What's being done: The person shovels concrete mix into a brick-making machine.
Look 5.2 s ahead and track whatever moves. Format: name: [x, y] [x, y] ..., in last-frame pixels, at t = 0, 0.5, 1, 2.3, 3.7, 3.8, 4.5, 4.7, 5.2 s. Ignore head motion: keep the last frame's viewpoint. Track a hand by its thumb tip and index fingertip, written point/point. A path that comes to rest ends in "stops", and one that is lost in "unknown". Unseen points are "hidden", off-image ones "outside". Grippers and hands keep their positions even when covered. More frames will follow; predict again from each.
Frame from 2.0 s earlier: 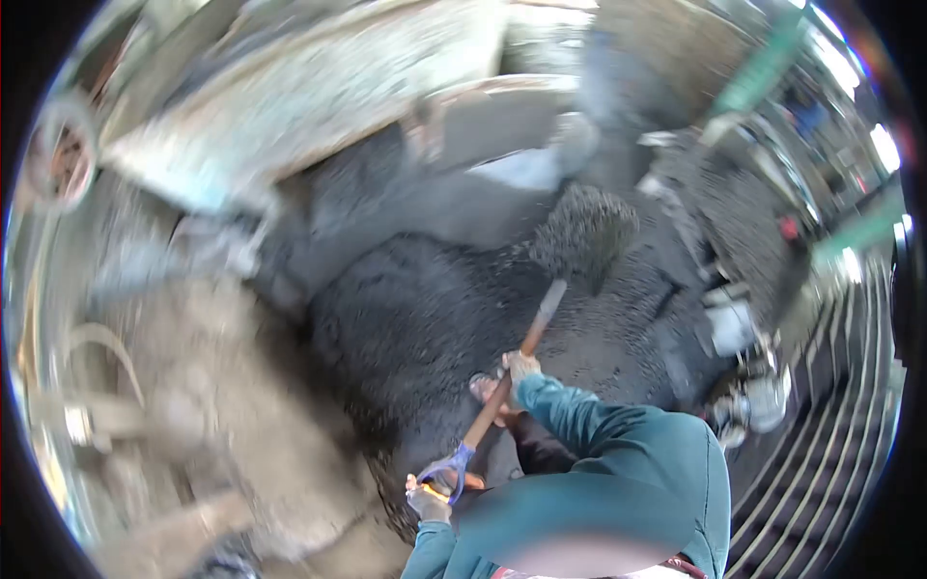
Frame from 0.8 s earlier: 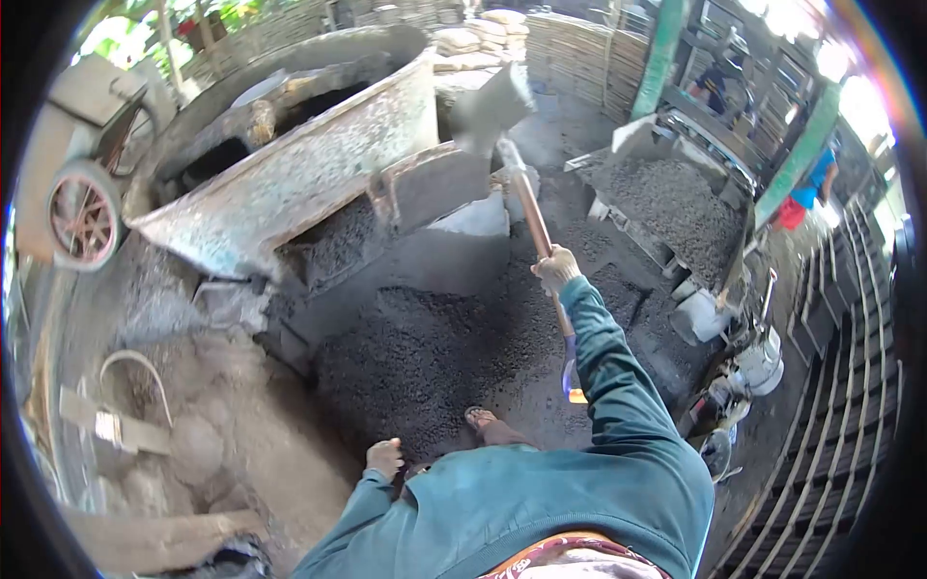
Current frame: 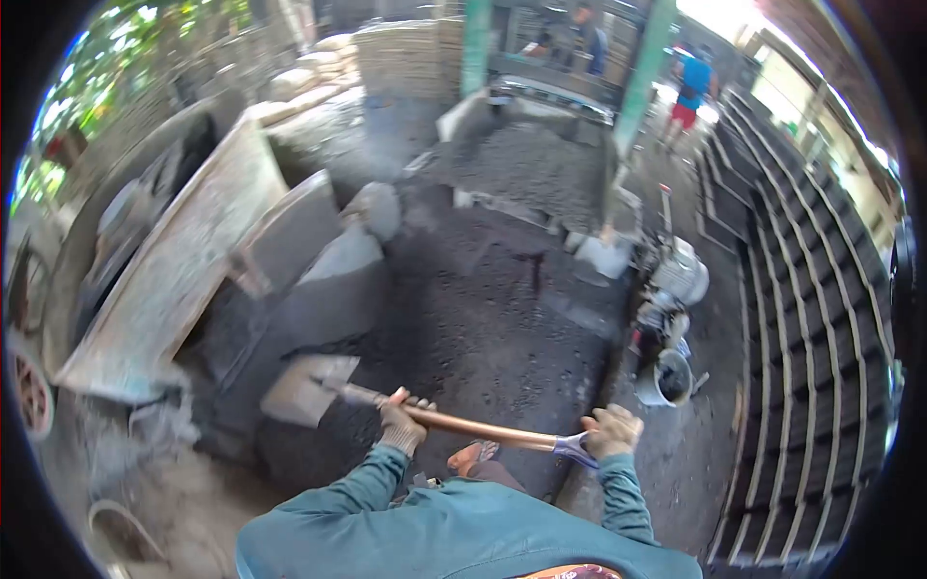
shovel with wooden shaft and blue handle: [423, 415] [515, 338] [562, 255] [562, 289] [606, 218] [603, 213] [537, 118] [555, 164] [532, 268]
left hand: [402, 390]/[408, 399] [524, 296]/[525, 306] [581, 246]/[578, 249] [580, 291]/[577, 289] [604, 197]/[622, 216] [603, 194]/[628, 216] [533, 130]/[548, 137] [550, 152]/[550, 158] [550, 270]/[549, 274]
right hand: [583, 428]/[596, 416] [600, 496]/[612, 479] [622, 448]/[627, 447] [551, 494]/[549, 494] [814, 383]/[847, 386] unknown

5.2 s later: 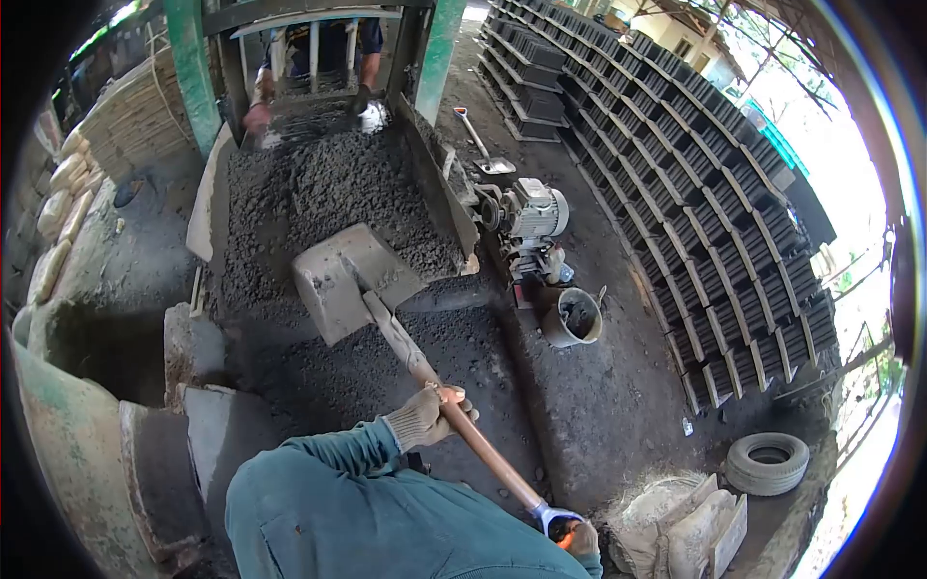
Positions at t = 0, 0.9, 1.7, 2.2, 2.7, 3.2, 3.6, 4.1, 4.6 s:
shovel with wooden shaft and blue handle: [420, 371] [417, 382] outside outside outside outside outside outside [316, 545]
left hand: [456, 384]/[456, 386] [460, 388]/[460, 388] outside outside outside outside outside outside outside
right hand: [563, 496]/[557, 496] [574, 447]/[573, 446] [516, 548]/[498, 543] outside outside outside outside outside [273, 481]/[278, 490]

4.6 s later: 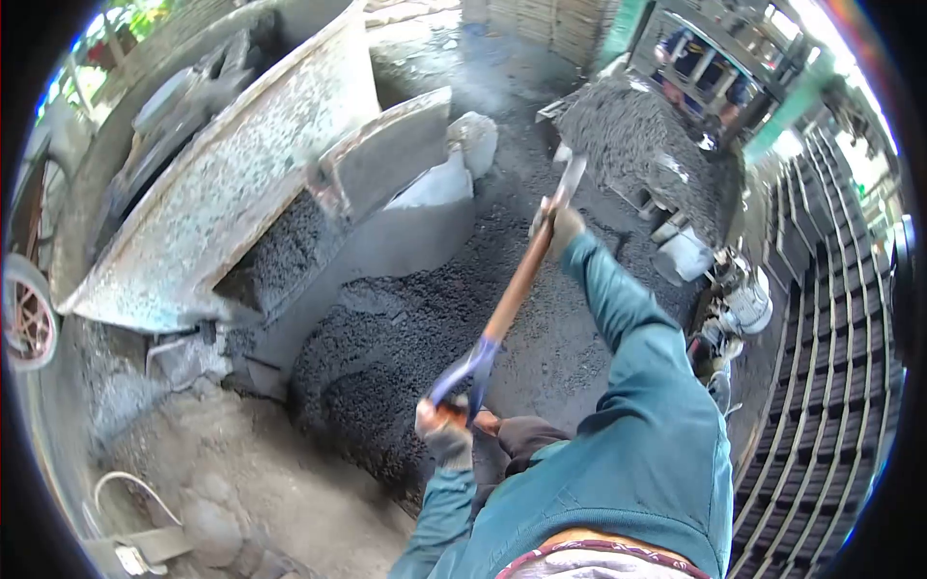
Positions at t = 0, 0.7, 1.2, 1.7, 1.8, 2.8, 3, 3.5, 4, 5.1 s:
shovel with wooden shaft and blue handle: [536, 253] [442, 451] [417, 482] [454, 454] [472, 407] [615, 277] [506, 356] [517, 536] [464, 462] [699, 182]
left hand: [427, 406]/[447, 400] [458, 569]/[470, 557] [439, 577]/[449, 569] [456, 576]/[474, 567] [442, 553]/[464, 548] [523, 466]/[519, 449] [429, 511]/[458, 506] outside [503, 554]/[510, 545] [679, 300]/[676, 285]
right hand: [551, 202]/[545, 209] [438, 450]/[438, 451] [431, 510]/[434, 510] [442, 449]/[444, 450] [457, 410]/[460, 412] [615, 239]/[608, 233] [490, 329]/[493, 325] [522, 553]/[525, 555] [456, 462]/[458, 462] [676, 142]/[678, 151]

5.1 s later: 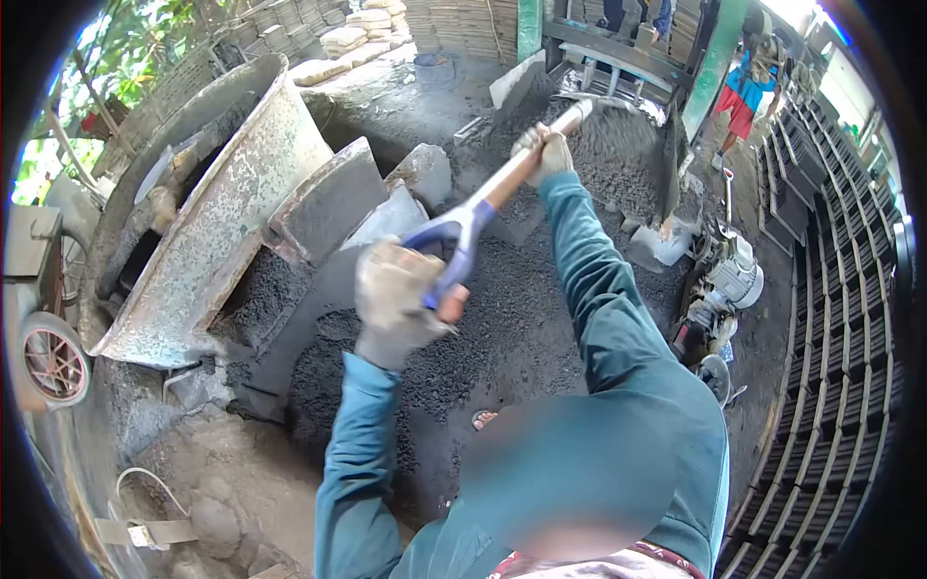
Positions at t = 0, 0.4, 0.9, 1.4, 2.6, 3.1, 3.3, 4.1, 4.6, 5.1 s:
shovel with wooden shaft and blue handle: [521, 166] [502, 313] [497, 489] [458, 438] [534, 170] [503, 232] [490, 213] [423, 454] [457, 448] [529, 335]
left hand: [454, 293]/[437, 280] [463, 493]/[455, 487] outside [474, 515]/[485, 512] [549, 294]/[508, 306] [491, 416]/[478, 408] [453, 425]/[448, 423] [387, 437]/[391, 444] [410, 425]/[420, 432] [555, 328]/[556, 331]
right hand: [532, 130]/[537, 139] [506, 299]/[500, 296] [495, 499]/[499, 500] [453, 435]/[456, 436] [530, 130]/[538, 136] [483, 254]/[483, 246] [472, 248]/[475, 237] [496, 461]/[493, 444] [603, 434]/[614, 410] [639, 463]/[634, 464]

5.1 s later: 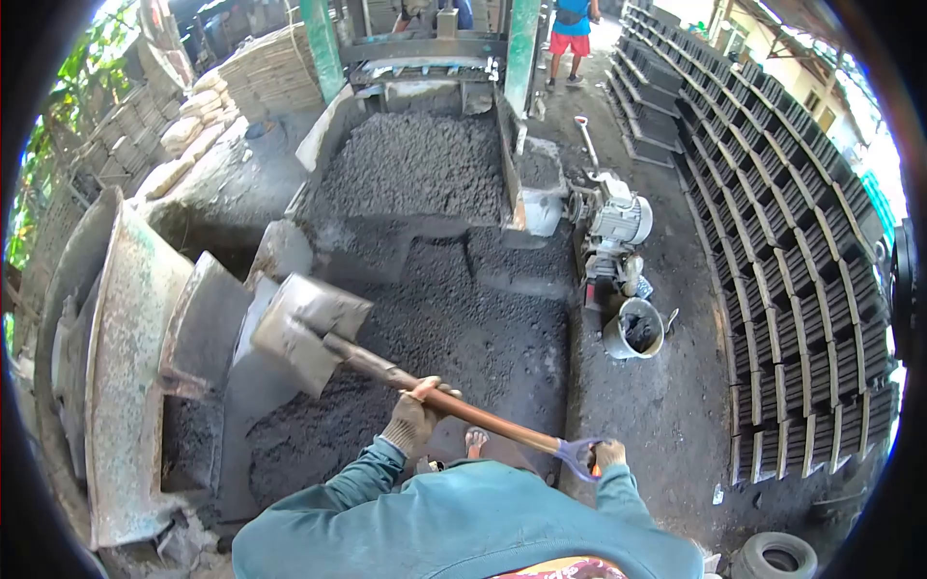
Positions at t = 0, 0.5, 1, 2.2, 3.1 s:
shovel with wooden shaft and blue handle: [420, 388] [479, 281] [464, 279] [472, 281] [469, 258]
left hand: [433, 381]/[437, 381] [477, 248]/[486, 266] [480, 254]/[479, 256] [489, 277]/[485, 277] [477, 243]/[483, 245]
right hand: [596, 445]/[591, 448] [596, 502]/[598, 497] [575, 505]/[583, 498] [526, 486]/[531, 481] [503, 482]/[509, 481]

